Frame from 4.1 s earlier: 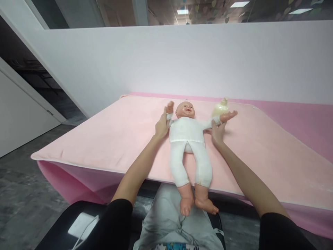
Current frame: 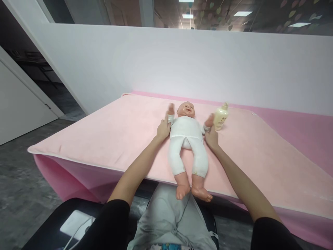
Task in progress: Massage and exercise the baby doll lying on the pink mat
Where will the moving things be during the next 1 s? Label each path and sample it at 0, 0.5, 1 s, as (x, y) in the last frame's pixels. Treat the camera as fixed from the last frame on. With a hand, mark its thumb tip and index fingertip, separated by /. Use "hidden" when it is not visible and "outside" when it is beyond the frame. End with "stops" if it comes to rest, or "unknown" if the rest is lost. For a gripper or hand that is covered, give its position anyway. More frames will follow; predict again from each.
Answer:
left hand: (170, 123)/(166, 113) (169, 121)/(164, 112) (169, 122)/(158, 112)
right hand: (205, 130)/(208, 124) (210, 128)/(216, 125) (212, 128)/(221, 125)

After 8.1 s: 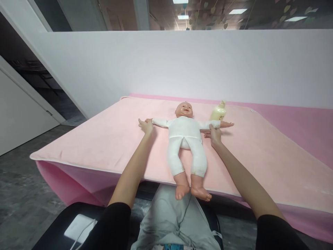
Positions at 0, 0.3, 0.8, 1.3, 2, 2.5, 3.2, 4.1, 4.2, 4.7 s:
left hand: (150, 120)/(141, 116) (169, 125)/(169, 126) (171, 120)/(171, 120) unknown

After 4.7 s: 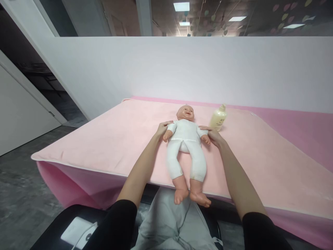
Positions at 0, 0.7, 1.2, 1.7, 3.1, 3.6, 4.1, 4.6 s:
left hand: (172, 127)/(174, 124) (172, 124)/(174, 123) (171, 123)/(171, 119) (173, 121)/(173, 127) (170, 119)/(171, 120) (171, 130)/(169, 126) (172, 120)/(173, 120) (175, 128)/(175, 121)
right hand: (202, 133)/(200, 129) (199, 127)/(200, 128) (199, 125)/(201, 129) (199, 126)/(201, 129) (199, 125)/(200, 127) (203, 134)/(204, 131) (199, 125)/(199, 128) (200, 129)/(200, 127)

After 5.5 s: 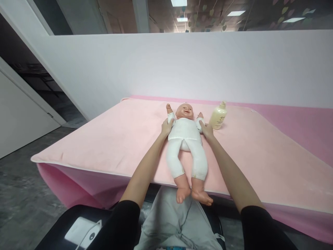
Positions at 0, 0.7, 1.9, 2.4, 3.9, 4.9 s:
left hand: (174, 119)/(173, 121) (172, 122)/(173, 121) (173, 125)/(173, 122) (174, 120)/(173, 123) (167, 121)/(166, 118) (158, 119)/(156, 116)
right hand: (199, 121)/(199, 127) (200, 126)/(200, 127) (199, 127)/(199, 129) (198, 124)/(199, 128) (204, 129)/(206, 126) (213, 119)/(213, 117)

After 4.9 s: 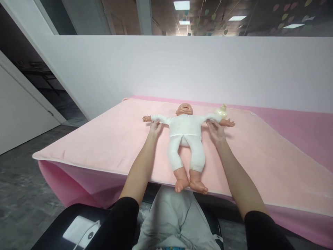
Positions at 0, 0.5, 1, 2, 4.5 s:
left hand: (159, 120)/(158, 116) (145, 115)/(140, 110) (184, 187)/(190, 177) (167, 163)/(171, 157) (172, 148)/(184, 139)
right hand: (213, 121)/(214, 119) (220, 122)/(221, 119) (219, 123)/(225, 121) (213, 125)/(218, 125) (217, 123)/(224, 120)

